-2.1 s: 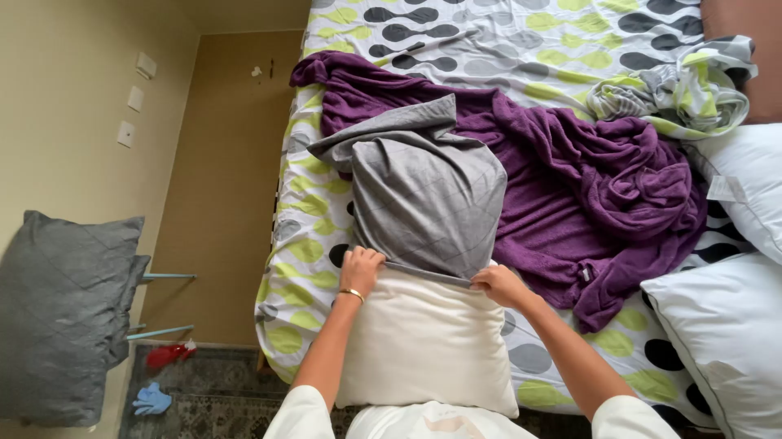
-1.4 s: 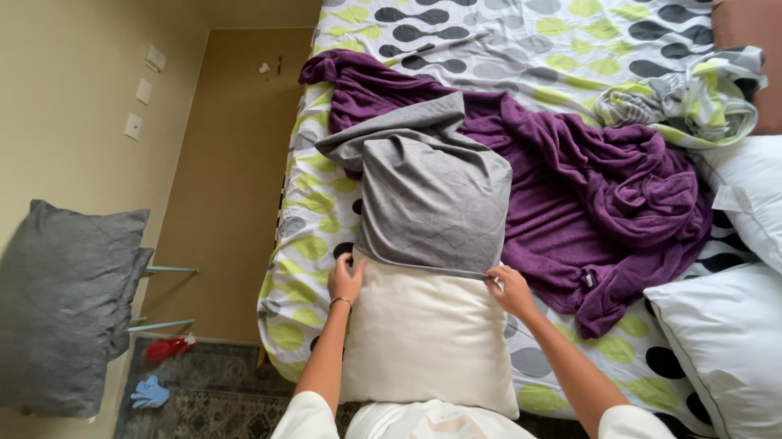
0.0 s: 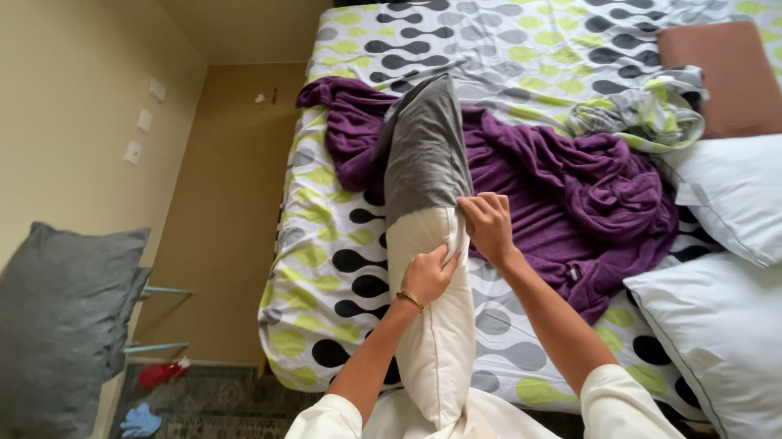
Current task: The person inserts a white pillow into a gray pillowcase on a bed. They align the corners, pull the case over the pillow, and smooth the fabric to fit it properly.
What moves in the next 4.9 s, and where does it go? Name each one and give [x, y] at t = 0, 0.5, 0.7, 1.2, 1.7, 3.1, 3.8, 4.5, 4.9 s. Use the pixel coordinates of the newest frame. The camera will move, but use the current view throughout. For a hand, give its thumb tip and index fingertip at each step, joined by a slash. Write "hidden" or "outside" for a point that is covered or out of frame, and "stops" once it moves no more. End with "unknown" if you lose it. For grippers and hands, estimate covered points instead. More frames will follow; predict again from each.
cream-white pillow: [434, 311] [429, 307] [429, 308] [431, 316] [431, 323] [432, 340] [450, 310] [427, 287] [426, 298]
gray pillowcase: [428, 149] [424, 153] [422, 156] [429, 168] [425, 180] [454, 199] [465, 163] [413, 172] [412, 177]
left hand: [459, 256]/[446, 265] [416, 237]/[419, 237] [407, 225]/[404, 206] [410, 238]/[417, 237] [411, 251]/[420, 250] [435, 299]/[437, 299] [418, 262]/[422, 279] [435, 281]/[430, 291] [365, 262]/[354, 274]
right hand: [461, 207]/[455, 198] [452, 219]/[451, 216] [444, 223]/[443, 223] [464, 241]/[458, 233] [461, 249]/[455, 242] [475, 268]/[469, 268] [465, 267]/[477, 244] [473, 287]/[484, 289] [478, 302]/[488, 298]

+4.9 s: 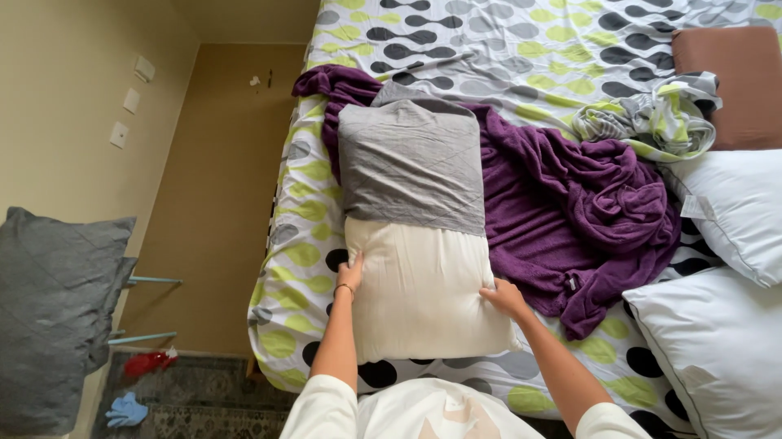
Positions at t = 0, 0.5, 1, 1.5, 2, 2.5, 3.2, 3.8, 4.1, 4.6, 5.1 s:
cream-white pillow: [424, 288] [415, 323] [424, 330] [425, 328] [422, 326] [419, 326] [426, 330] [424, 335] stops
gray pillowcase: [412, 165] [416, 182] [419, 182] [420, 180] [418, 180] [417, 180] [419, 187] [413, 193] [416, 200] [429, 201] [426, 196]
left hand: [363, 252]/[351, 263] [348, 268]/[341, 269] [354, 243]/[352, 237] [344, 263]/[342, 264] [349, 255]/[350, 247] [341, 257]/[353, 250] [353, 274]/[362, 274] [346, 267]/[357, 263] [358, 295]/[368, 293] [349, 277]/[360, 273] [346, 273]/[357, 268]
right hand: [476, 293]/[486, 288] [449, 277]/[455, 267] [394, 272]/[402, 275] [418, 256]/[418, 256] [411, 253]/[413, 253] [423, 255]/[421, 253] [452, 264]/[450, 262] [465, 278]/[463, 275] [465, 271]/[463, 270] [471, 291]/[467, 288] [468, 289]/[466, 286]

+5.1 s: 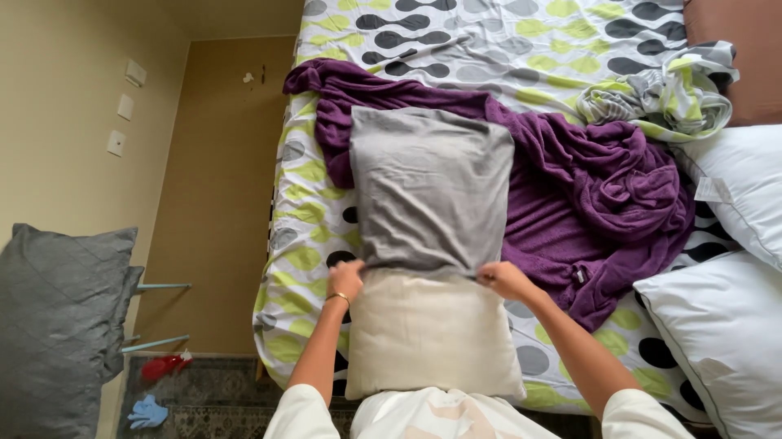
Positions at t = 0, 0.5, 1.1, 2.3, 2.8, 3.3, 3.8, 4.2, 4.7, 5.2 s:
cream-white pillow: [431, 334] [432, 331] [431, 328] [452, 310] [436, 316] [436, 312] [445, 324] [428, 335] [430, 345] [432, 355]
gray pillowcase: [430, 190] [427, 188] [428, 188] [448, 143] [420, 151] [428, 147] [443, 172] [435, 183] [443, 196] [433, 204]
left hand: [353, 274]/[364, 268] [364, 285]/[373, 282] [368, 277]/[356, 271] [471, 266]/[461, 246] [433, 272]/[431, 276] [396, 224]/[405, 224] [412, 265]/[425, 270] [406, 255]/[412, 256] [403, 268]/[411, 268] [400, 291]/[413, 290]
right hand: [478, 284]/[476, 281] [491, 275]/[483, 269] [482, 281]/[483, 278] [475, 228]/[480, 214] [461, 226]/[457, 225] [472, 226]/[468, 225] [482, 243]/[477, 236] [468, 293]/[459, 295] [466, 307]/[459, 309] [467, 322]/[464, 324]

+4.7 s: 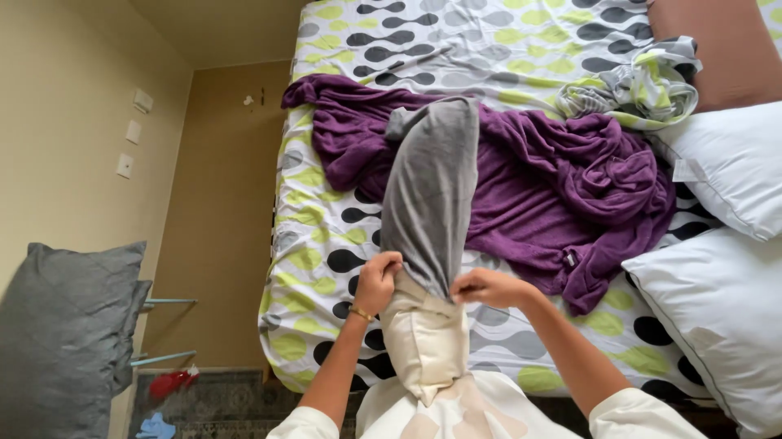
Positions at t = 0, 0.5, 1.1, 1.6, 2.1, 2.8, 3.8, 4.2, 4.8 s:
cream-white pillow: [425, 339] [428, 348] [430, 353] [439, 319] [397, 266] [428, 289] [419, 303] [421, 313] [420, 320]
gray pillowcase: [430, 195] [422, 202] [440, 207] [438, 178] [393, 134] [405, 168] [405, 170] [409, 179] [411, 183]
left hand: [396, 266]/[404, 265] [394, 288]/[406, 286] [402, 292]/[409, 294] [430, 264]/[429, 277] [463, 232]/[463, 248] [379, 265]/[366, 277] [358, 248]/[360, 239] [353, 252]/[361, 249] [355, 267]/[367, 263]
right hand: [458, 301]/[452, 303] [460, 315]/[457, 317] [457, 318]/[453, 319] [442, 262]/[449, 248] [469, 219]/[465, 222] [468, 273]/[482, 272] [456, 256]/[458, 240] [463, 269]/[460, 270] [468, 276]/[467, 276]

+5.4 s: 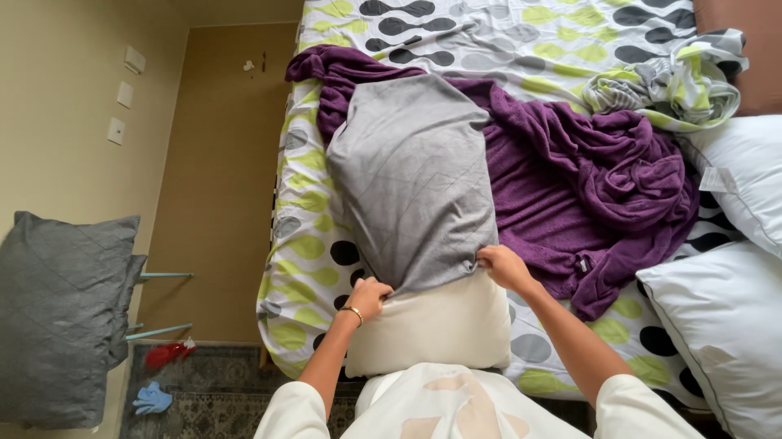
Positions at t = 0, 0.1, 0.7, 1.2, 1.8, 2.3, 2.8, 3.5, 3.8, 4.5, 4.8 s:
cream-white pillow: [430, 323] [431, 324] [428, 324] [430, 327] [424, 330] [427, 333] [429, 332] [425, 329] [439, 326] [428, 322] [424, 306]
left hand: [378, 297]/[390, 296] [374, 293]/[386, 293] [364, 275]/[376, 272] [374, 275]/[384, 274] [363, 278]/[373, 274] [368, 278]/[377, 275] [371, 288]/[380, 285] [368, 272]/[376, 271] [389, 293]/[397, 292] [362, 247]/[359, 256] [348, 236]/[345, 238]
right hand: [481, 264]/[478, 262] [485, 268]/[482, 267] [479, 289]/[473, 287] [487, 301]/[483, 300] [479, 304]/[475, 302] [481, 309]/[479, 310] [487, 288]/[481, 284] [481, 309]/[482, 309] [482, 266]/[481, 260] [472, 234]/[494, 229] [461, 226]/[469, 219]

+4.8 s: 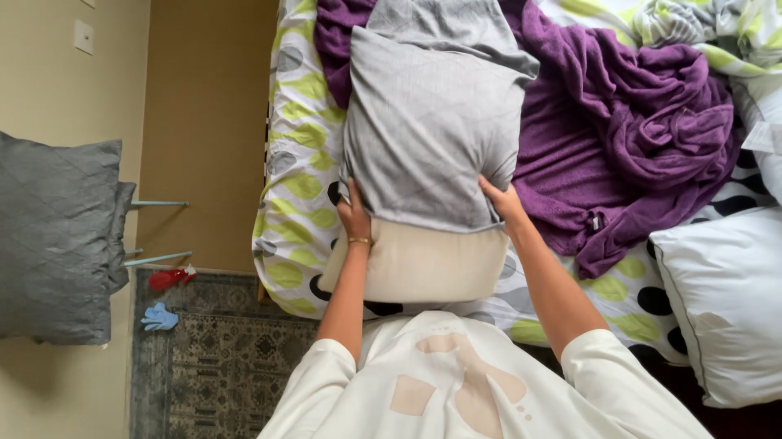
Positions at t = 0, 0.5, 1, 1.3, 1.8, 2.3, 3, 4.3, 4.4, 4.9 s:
cream-white pillow: [428, 262] [431, 229] [433, 273] [420, 274] [416, 256] [418, 269] [429, 286] stops
gray pillowcase: [434, 122] [436, 71] [427, 99] [410, 103] [414, 103] [422, 109] [423, 130] [433, 132] [429, 132] [425, 135]
left hand: [353, 184]/[348, 184] [455, 132]/[447, 134] [431, 167]/[438, 179] [409, 182]/[408, 195] [389, 193]/[378, 178] [381, 191]/[383, 186] [394, 248]/[402, 250] [389, 243]/[380, 217] [402, 237]/[393, 205] [397, 230]/[398, 230]
right hand: [477, 182]/[485, 173] [461, 134]/[460, 111] [433, 209]/[446, 174] [418, 198]/[423, 186] [434, 178]/[430, 177] [429, 182]/[430, 174] [458, 210]/[447, 212] [453, 219]/[449, 221] [445, 220]/[442, 221] [459, 206]/[453, 206]

